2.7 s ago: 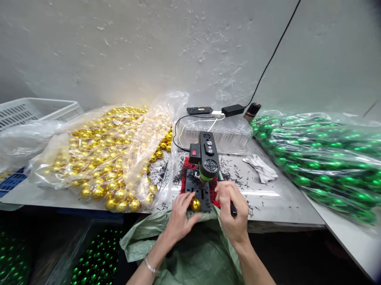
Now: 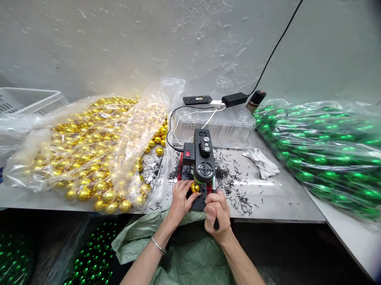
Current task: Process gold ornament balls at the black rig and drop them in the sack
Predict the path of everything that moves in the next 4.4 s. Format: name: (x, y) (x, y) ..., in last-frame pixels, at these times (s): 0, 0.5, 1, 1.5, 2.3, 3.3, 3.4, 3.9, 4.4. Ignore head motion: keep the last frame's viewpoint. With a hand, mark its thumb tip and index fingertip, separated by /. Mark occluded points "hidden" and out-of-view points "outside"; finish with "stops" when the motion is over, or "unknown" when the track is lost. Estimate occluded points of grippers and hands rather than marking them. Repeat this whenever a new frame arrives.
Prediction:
gold ornament ball: (195, 188) (195, 187) (197, 226) hidden hidden hidden hidden hidden hidden
gold ornament ball: (160, 151) (160, 151) (160, 151) (160, 153) (195, 187) (194, 189) (192, 198) hidden hidden
drill press lever with black grip: (215, 214) (215, 213) (225, 213) (223, 213) (222, 213) (228, 211) (229, 210) (224, 213) (222, 213)
left hand: (197, 191)/(195, 182) (197, 189)/(195, 182) (177, 180)/(175, 168) (167, 153)/(164, 149) (196, 190)/(194, 182) (197, 194)/(195, 184) (195, 204)/(194, 190) (146, 184)/(152, 179) (164, 181)/(164, 173)
right hand: (211, 207)/(205, 213) (212, 207)/(205, 214) (217, 199)/(211, 211) (216, 200)/(211, 213) (214, 201)/(209, 213) (219, 197)/(214, 211) (219, 195)/(214, 210) (218, 198)/(211, 211) (216, 200)/(210, 213)

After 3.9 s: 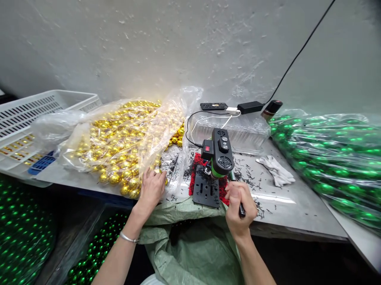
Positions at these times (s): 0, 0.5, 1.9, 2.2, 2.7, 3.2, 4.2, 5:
gold ornament ball: hidden (176, 173) (208, 185) (208, 184) (203, 202) hidden hidden hidden
drill press lever with black grip: (239, 203) (238, 203) (233, 206) (226, 204) (242, 203) (238, 203) (238, 204) (231, 207)
left hand: (164, 177)/(169, 173) (182, 175)/(180, 169) (211, 188)/(208, 180) (211, 189)/(208, 181) (207, 212)/(203, 190) (155, 175)/(159, 171) (205, 182)/(202, 178) (210, 189)/(208, 180)
right hand: (234, 190)/(227, 201) (232, 192)/(226, 202) (227, 197)/(222, 204) (222, 200)/(216, 204) (235, 190)/(230, 201) (233, 192)/(226, 202) (231, 193)/(226, 203) (226, 200)/(220, 205)

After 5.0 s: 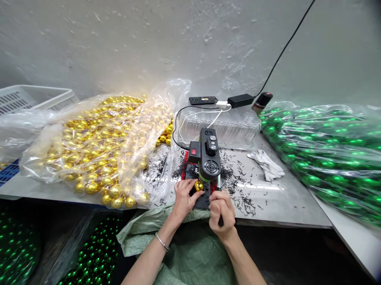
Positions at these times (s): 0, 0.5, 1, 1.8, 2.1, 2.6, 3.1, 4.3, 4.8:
gold ornament ball: (199, 186) (199, 187) (200, 224) hidden hidden hidden hidden hidden hidden
gold ornament ball: hidden hidden hidden (172, 174) (194, 184) (199, 185) (198, 185) hidden hidden
gold ornament ball: hidden hidden hidden hidden hidden hidden hidden (158, 158) (193, 186)
drill press lever with black grip: (220, 212) (216, 210) (229, 209) (228, 210) (228, 210) (225, 212) (219, 210) (227, 209) (228, 210)
left hand: (201, 190)/(198, 180) (201, 189)/(199, 180) (176, 199)/(183, 182) (174, 172)/(176, 170) (198, 185)/(194, 179) (200, 188)/(198, 180) (200, 189)/(198, 180) (164, 160)/(162, 155) (197, 189)/(194, 180)
right hand: (216, 204)/(210, 210) (212, 205)/(207, 210) (222, 194)/(216, 207) (221, 196)/(215, 208) (222, 196)/(215, 208) (219, 200)/(213, 210) (214, 203)/(207, 207) (221, 196)/(214, 208) (221, 196)/(215, 208)

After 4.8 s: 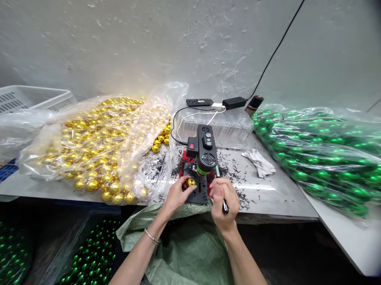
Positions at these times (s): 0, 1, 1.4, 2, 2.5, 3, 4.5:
gold ornament ball: (191, 183) (196, 182) (196, 182) (196, 182) (199, 220) hidden hidden
gold ornament ball: hidden hidden hidden hidden hidden (156, 148) (196, 182)
drill press lever with black grip: (223, 199) (222, 202) (216, 203) (214, 202) (224, 198) (222, 199) (225, 198)
left hand: (195, 186)/(191, 177) (197, 186)/(197, 178) (198, 186)/(196, 179) (198, 185)/(197, 178) (183, 180)/(179, 168) (166, 148)/(165, 150) (197, 184)/(196, 177)
right hand: (217, 188)/(211, 198) (214, 192)/(209, 199) (211, 196)/(206, 201) (211, 195)/(205, 202) (218, 185)/(212, 197) stops

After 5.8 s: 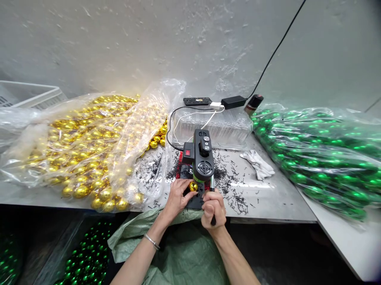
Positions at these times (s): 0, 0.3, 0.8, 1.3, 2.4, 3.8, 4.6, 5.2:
gold ornament ball: (193, 186) (194, 186) (179, 237) hidden hidden hidden hidden hidden
gold ornament ball: hidden hidden hidden hidden (190, 189) (194, 186) (193, 193) (177, 259)
gold ornament ball: hidden hidden hidden hidden (144, 155) (144, 155) (144, 155) (153, 159)
drill press lever with black grip: (213, 211) (214, 213) (222, 208) (220, 209) (223, 209) (213, 211) (228, 205) (220, 210)
left hand: (196, 191)/(194, 181) (196, 190)/(194, 180) (174, 190)/(174, 177) (163, 149)/(161, 145) (192, 188)/(191, 180) (194, 190)/(194, 182) (194, 192)/(194, 183) (147, 157)/(149, 152)
right hand: (209, 205)/(202, 209) (211, 203)/(204, 210) (216, 195)/(210, 209) (214, 197)/(208, 207) (216, 194)/(211, 209) (208, 204)/(202, 210) (217, 194)/(211, 206) (214, 196)/(209, 209)

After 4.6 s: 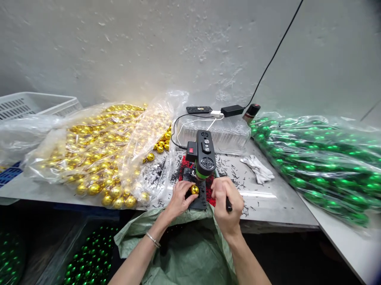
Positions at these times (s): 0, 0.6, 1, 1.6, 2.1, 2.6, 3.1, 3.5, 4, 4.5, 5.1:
gold ornament ball: (195, 190) (180, 247) hidden hidden hidden hidden hidden hidden hidden hidden hidden
gold ornament ball: (151, 158) (159, 160) (164, 162) (192, 185) (195, 187) (195, 186) (193, 191) (178, 230) hidden hidden hidden
gold ornament ball: hidden hidden hidden hidden hidden hidden hidden hidden (166, 168) (193, 188) (195, 187)
drill press lever with black grip: (226, 199) (220, 204) (221, 204) (225, 200) (220, 207) (213, 208) (226, 197) (220, 202) (220, 204) stops
left hand: (196, 193)/(196, 184) (152, 159)/(154, 155) (166, 160)/(166, 160) (194, 187)/(192, 180) (197, 190)/(195, 183) (196, 191)/(195, 183) (196, 197)/(194, 186) (152, 163)/(153, 158) (170, 168)/(169, 162) (196, 192)/(196, 183) (197, 191)/(196, 183)
right hand: (216, 189)/(211, 200) (214, 192)/(209, 204) (216, 191)/(210, 203) (218, 186)/(213, 199) (212, 195)/(208, 205) (210, 201)/(204, 206) (218, 185)/(213, 198) (214, 190)/(209, 201) (215, 191)/(209, 202) (215, 192)/(210, 202) (213, 195)/(208, 205)

